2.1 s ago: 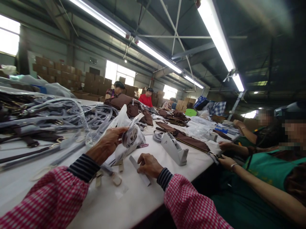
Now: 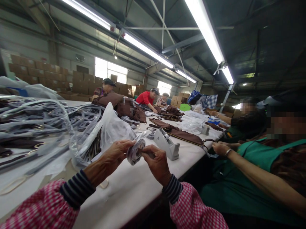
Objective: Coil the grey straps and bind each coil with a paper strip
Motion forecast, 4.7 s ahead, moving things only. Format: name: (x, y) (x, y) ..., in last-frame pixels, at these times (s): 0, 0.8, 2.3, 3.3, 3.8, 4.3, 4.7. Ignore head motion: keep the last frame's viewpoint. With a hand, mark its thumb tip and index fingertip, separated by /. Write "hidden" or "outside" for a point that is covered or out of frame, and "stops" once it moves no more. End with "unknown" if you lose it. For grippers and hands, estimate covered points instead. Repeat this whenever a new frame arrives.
grey strap in plastic sleeve: (136, 151) (132, 153) (138, 165) (141, 168) (142, 167) (141, 164) (137, 159)
beige paper strip: (146, 154) (140, 152) (143, 171) hidden hidden hidden (140, 159)
left hand: (138, 143)/(139, 146) (139, 143)/(137, 151) (144, 173)/(142, 173) (145, 175)/(148, 175) (146, 176)/(147, 173) (143, 174)/(142, 175) (141, 161)/(136, 165)
right hand: (142, 152)/(142, 153) (139, 154)/(142, 154) (146, 174)/(146, 168) (145, 172)/(144, 171) (146, 171)/(146, 171) (146, 170)/(146, 169) (145, 165)/(140, 161)

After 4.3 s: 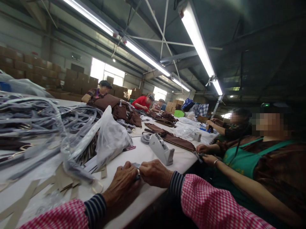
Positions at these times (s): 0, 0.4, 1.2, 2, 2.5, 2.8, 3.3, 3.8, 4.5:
grey strap in plastic sleeve: (136, 169) (134, 164) (132, 164) (130, 157) (127, 155) (126, 155) (135, 155) (135, 155) (140, 160)
beige paper strip: hidden (137, 164) (136, 162) (136, 155) (134, 151) (133, 149) (139, 154) (139, 154) (143, 160)
left hand: (139, 180)/(137, 180) (137, 166)/(132, 170) (141, 161)/(135, 168) (137, 155)/(132, 160) unknown
right hand: (142, 175)/(142, 175) (141, 170)/(136, 166) (140, 181)/(138, 157) (171, 147)/(172, 149) (175, 151)/(176, 152) (173, 156)/(177, 158) (145, 155)/(147, 160) (141, 156)/(143, 162) (140, 167)/(140, 161)

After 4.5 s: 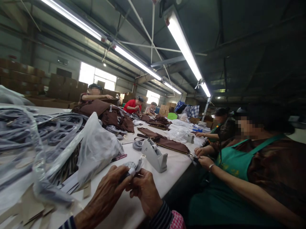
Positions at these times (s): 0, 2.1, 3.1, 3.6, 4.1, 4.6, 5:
grey strap in plastic sleeve: (131, 170) (138, 143) stops
grey strap in plastic sleeve: (39, 153) hidden (94, 169) (102, 173) (153, 194) (158, 163) (149, 177)

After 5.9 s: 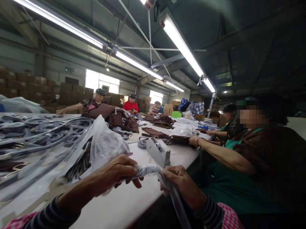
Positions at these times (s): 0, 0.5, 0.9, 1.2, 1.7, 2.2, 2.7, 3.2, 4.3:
grey strap in plastic sleeve: (151, 169) (155, 177) (153, 170) (154, 172) (155, 164) (156, 159) (152, 160) (147, 159) (150, 168)
left hand: (137, 174)/(142, 184) (147, 178)/(140, 189) (141, 175)/(138, 186) (148, 179)/(145, 190) (148, 167)/(143, 178) (151, 173)/(156, 182) (149, 173)/(154, 180) (154, 160)/(157, 160) (152, 170)/(149, 183)
right hand: (163, 170)/(162, 184) (163, 163)/(173, 174) (164, 156)/(174, 166) (161, 157)/(171, 166) (162, 170)/(162, 160) (168, 149)/(161, 145) (162, 152)/(158, 152) unknown

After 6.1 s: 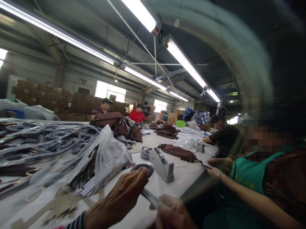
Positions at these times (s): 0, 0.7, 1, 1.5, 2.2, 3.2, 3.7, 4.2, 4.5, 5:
grey strap in plastic sleeve: (143, 170) (133, 184) (131, 169) (131, 166) (141, 195) (139, 195) (139, 208) (134, 207) (135, 207) (132, 199)
left hand: (147, 180)/(146, 187) (137, 160)/(139, 181) (130, 156)/(137, 165) (137, 177)/(131, 180) (136, 198)/(127, 207) (138, 200)/(126, 207) (135, 221)/(128, 222) (128, 213)/(130, 216) (133, 219)/(130, 212) (126, 216)/(136, 204)

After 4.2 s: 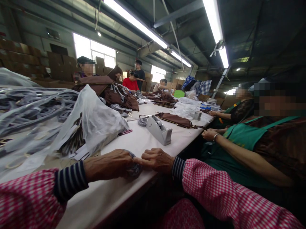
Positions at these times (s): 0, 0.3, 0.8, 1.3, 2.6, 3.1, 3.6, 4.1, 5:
grey strap in plastic sleeve: (132, 166) (134, 166) (130, 160) (127, 162) (131, 158) (128, 156) hidden hidden hidden
beige paper strip: hidden hidden hidden hidden hidden hidden (81, 163) (86, 159) (131, 168)
left hand: (127, 171)/(129, 173) (132, 176)/(129, 171) (126, 173)/(134, 164) (132, 171)/(137, 160) (132, 162)/(132, 163) (130, 165)/(133, 164) unknown
right hand: (143, 163)/(135, 161) (142, 163)/(138, 162) (134, 169)/(133, 159) (129, 168)/(128, 161) (134, 166)/(130, 159) (134, 167)/(130, 162) (86, 168)/(92, 163) (105, 156)/(102, 158) (127, 174)/(135, 183)

